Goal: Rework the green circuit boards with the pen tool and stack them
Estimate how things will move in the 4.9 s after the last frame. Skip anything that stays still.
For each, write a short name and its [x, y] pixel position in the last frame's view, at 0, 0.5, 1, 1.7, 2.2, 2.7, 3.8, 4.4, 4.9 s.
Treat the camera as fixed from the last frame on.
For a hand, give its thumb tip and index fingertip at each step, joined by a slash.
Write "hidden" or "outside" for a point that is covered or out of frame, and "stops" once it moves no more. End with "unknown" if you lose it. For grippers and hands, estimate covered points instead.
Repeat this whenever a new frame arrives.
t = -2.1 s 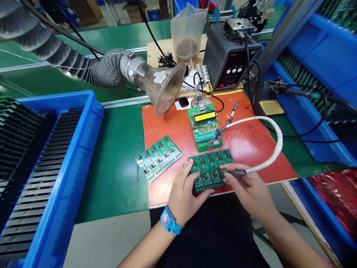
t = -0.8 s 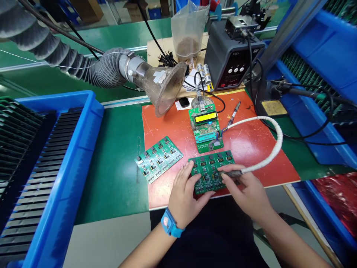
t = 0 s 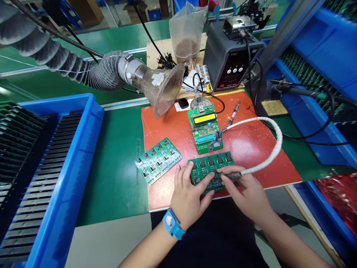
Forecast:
pen-shaped probe tool with white wrapped cable: [234, 176] [234, 175] [233, 175] [236, 176] [225, 178] stops
left hand: [209, 188]/[212, 173] [209, 190]/[204, 172] [211, 192]/[198, 180] stops
right hand: [224, 177]/[223, 173] [224, 176]/[222, 173] [224, 176]/[222, 173] [225, 177]/[222, 172] [216, 180]/[213, 175] stops

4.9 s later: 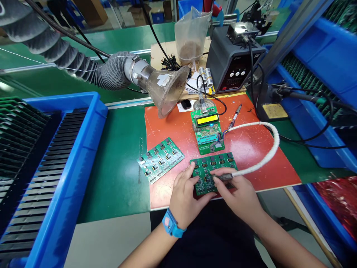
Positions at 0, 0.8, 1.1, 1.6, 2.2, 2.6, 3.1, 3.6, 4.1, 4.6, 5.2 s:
pen-shaped probe tool with white wrapped cable: [225, 177] [227, 178] [224, 179] [215, 182] [217, 181] [213, 180] stops
right hand: [217, 178]/[214, 175] [217, 178]/[215, 175] [213, 181]/[211, 175] [207, 182]/[204, 178] [208, 181]/[206, 177] [206, 181]/[202, 177] [207, 181]/[204, 180] stops

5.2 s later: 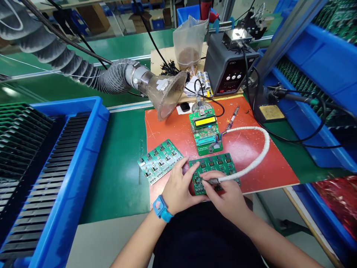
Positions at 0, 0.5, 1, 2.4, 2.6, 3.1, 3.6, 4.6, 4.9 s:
pen-shaped probe tool with white wrapped cable: [213, 181] [213, 181] [213, 182] [247, 171] [250, 173] stops
left hand: [206, 195]/[199, 164] [209, 197]/[200, 164] [208, 194]/[200, 164] [200, 196]/[202, 178] [200, 196]/[200, 175] [200, 197]/[199, 177] [200, 196]/[200, 174] [210, 191]/[211, 174] [209, 194]/[204, 177]
right hand: [206, 182]/[204, 180] [206, 181]/[204, 180] [206, 182]/[203, 180] [238, 174]/[236, 168] [238, 173]/[237, 169] stops

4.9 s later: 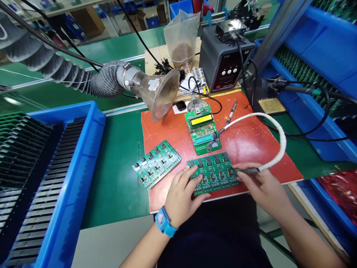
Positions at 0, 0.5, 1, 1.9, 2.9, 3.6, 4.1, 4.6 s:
left hand: [208, 194]/[202, 177] [208, 193]/[204, 177] [208, 193]/[201, 177] [215, 190]/[221, 170] [209, 191]/[207, 174] [210, 192]/[208, 174] [229, 189]/[229, 167] [228, 189]/[227, 169]

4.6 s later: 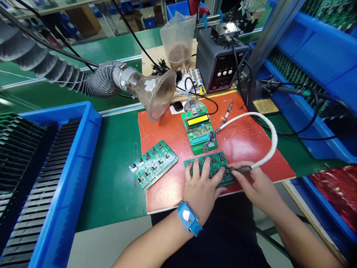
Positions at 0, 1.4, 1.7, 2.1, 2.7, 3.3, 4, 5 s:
pen-shaped probe tool with white wrapped cable: [244, 169] [245, 169] [249, 170] [237, 172] [234, 171] stops
left hand: [225, 188]/[223, 168] [200, 193]/[196, 178] [201, 193]/[196, 177] [201, 194]/[196, 178] [201, 193]/[196, 177] [201, 193]/[196, 178] [200, 193]/[196, 178] [201, 194]/[195, 172]
right hand: [234, 171]/[232, 167] [235, 171]/[233, 166] [236, 171]/[234, 165] [227, 174]/[225, 169] [225, 174]/[225, 170] stops

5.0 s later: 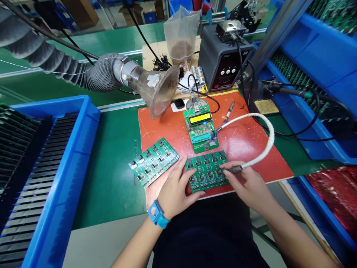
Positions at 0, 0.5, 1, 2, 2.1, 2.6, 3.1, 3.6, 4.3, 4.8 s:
pen-shaped probe tool with white wrapped cable: [235, 169] [236, 169] [238, 170] [228, 173] [227, 173] [227, 173] [227, 172] stops
right hand: [226, 171]/[224, 167] [226, 171]/[225, 167] [226, 171]/[224, 166] [219, 174]/[216, 169] stops

